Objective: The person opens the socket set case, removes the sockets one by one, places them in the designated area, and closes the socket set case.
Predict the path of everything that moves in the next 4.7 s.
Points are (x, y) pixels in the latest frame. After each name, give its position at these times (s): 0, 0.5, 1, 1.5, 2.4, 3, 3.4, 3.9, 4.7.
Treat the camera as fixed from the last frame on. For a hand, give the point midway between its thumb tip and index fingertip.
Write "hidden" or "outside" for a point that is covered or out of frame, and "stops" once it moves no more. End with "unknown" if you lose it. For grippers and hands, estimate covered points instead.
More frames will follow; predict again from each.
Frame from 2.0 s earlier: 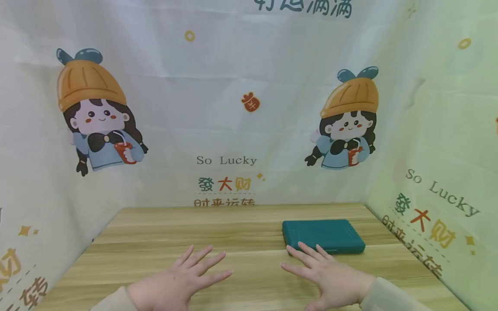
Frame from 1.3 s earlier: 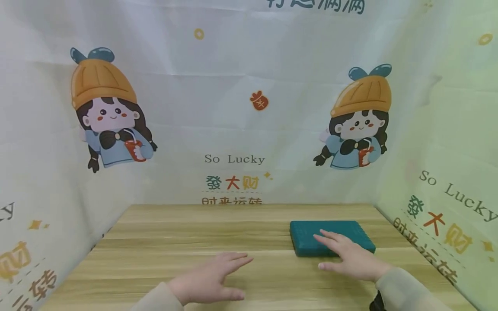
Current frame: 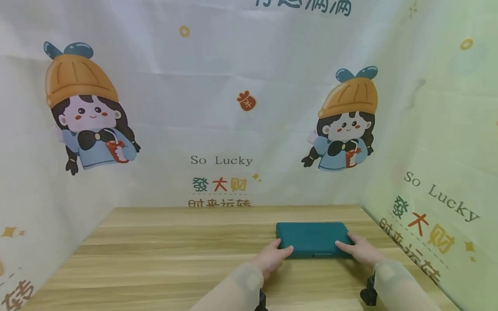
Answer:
teal socket set case: (314, 239) (302, 242) (283, 245) (261, 249) (240, 256) (240, 257) (243, 256) stops
left hand: (279, 236) (262, 236) (244, 239) (222, 243) (202, 251) (202, 250) (220, 255) (225, 254) (224, 252)
right hand: (329, 231) (319, 234) (302, 238) (284, 242) (268, 249) (267, 250) (267, 249) (246, 260) (234, 267)

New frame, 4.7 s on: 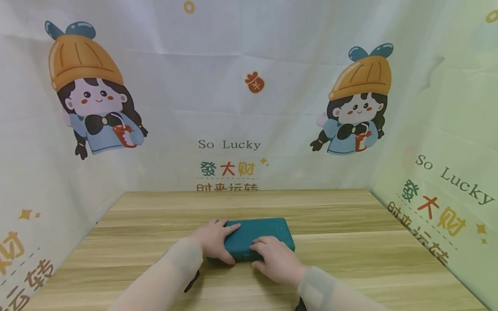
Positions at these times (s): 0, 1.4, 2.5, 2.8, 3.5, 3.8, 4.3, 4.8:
left hand: (233, 236) (233, 234) (232, 238) (231, 237) (222, 237) stops
right hand: (244, 250) (244, 242) (241, 252) (241, 250) (243, 250) (255, 256) (275, 238) (276, 236)

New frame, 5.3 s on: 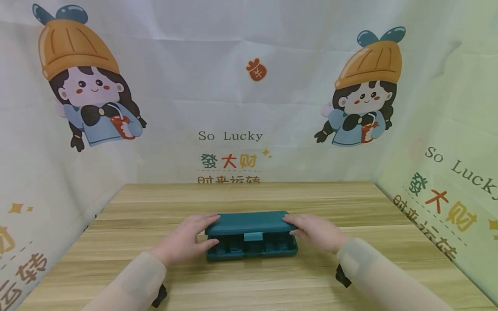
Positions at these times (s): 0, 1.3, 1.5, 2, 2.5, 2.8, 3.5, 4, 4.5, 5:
left hand: (216, 224) (219, 271) (218, 272) (215, 275) unknown
right hand: (278, 221) (277, 193) (278, 188) (277, 181) (277, 183) (278, 186) (273, 194) (258, 244) stops

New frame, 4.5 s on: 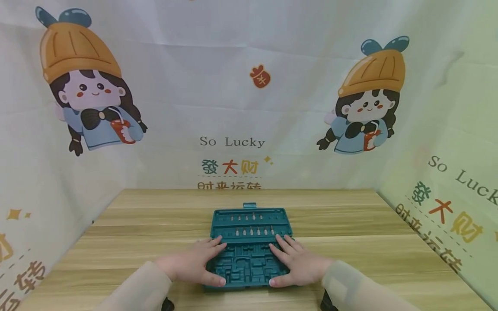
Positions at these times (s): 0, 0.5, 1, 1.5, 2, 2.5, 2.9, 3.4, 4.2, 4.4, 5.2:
right hand: (262, 254) (262, 254) (261, 253) (259, 217) (255, 208) (253, 214) (253, 215) (256, 218) (254, 215) (254, 215) (257, 209)

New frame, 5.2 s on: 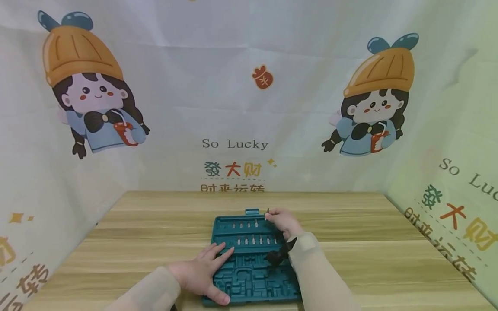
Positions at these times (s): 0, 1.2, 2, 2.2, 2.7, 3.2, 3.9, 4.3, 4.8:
small silver bit socket: (268, 213) (299, 225) stops
right hand: (260, 212) (291, 221) (292, 221) (293, 218) (270, 203) (251, 214) stops

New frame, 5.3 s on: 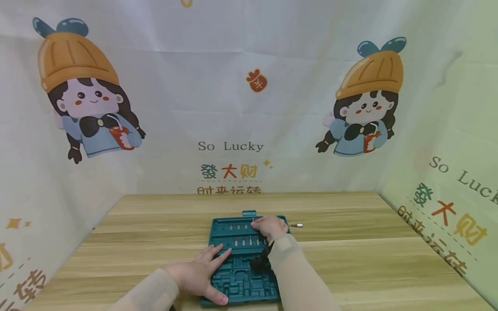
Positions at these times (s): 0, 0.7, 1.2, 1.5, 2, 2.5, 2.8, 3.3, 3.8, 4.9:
small silver bit socket: (254, 221) (254, 222) (255, 220) (256, 216) (266, 208) (289, 214) (297, 223) (298, 229) (297, 230) (301, 230)
right hand: (248, 218) (247, 218) (248, 219) (248, 212) (258, 206) (281, 212) (289, 219) (291, 225) (290, 225) (245, 208)

